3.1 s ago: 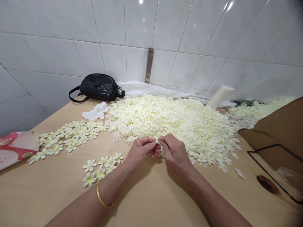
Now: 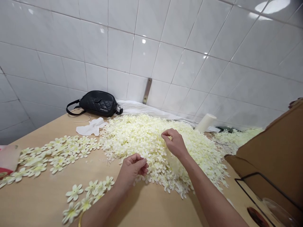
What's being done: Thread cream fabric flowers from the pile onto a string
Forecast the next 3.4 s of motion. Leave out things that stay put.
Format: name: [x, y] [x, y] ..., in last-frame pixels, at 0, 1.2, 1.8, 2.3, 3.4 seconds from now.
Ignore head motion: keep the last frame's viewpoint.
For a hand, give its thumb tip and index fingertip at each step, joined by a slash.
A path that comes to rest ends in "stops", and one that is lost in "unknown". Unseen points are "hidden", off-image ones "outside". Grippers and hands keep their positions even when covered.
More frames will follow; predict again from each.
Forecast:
string with threaded cream flower: [146, 160] [151, 169] stops
cream fabric flower: [168, 138] [154, 165] stops
left hand: [148, 159]/[143, 165] [156, 167]/[152, 169] [152, 164]/[149, 168] [153, 167]/[152, 166] [152, 164]/[149, 167]
right hand: [164, 136]/[162, 138] [155, 164]/[156, 172] [156, 163]/[155, 170] [160, 168]/[154, 164] [159, 164]/[156, 169]

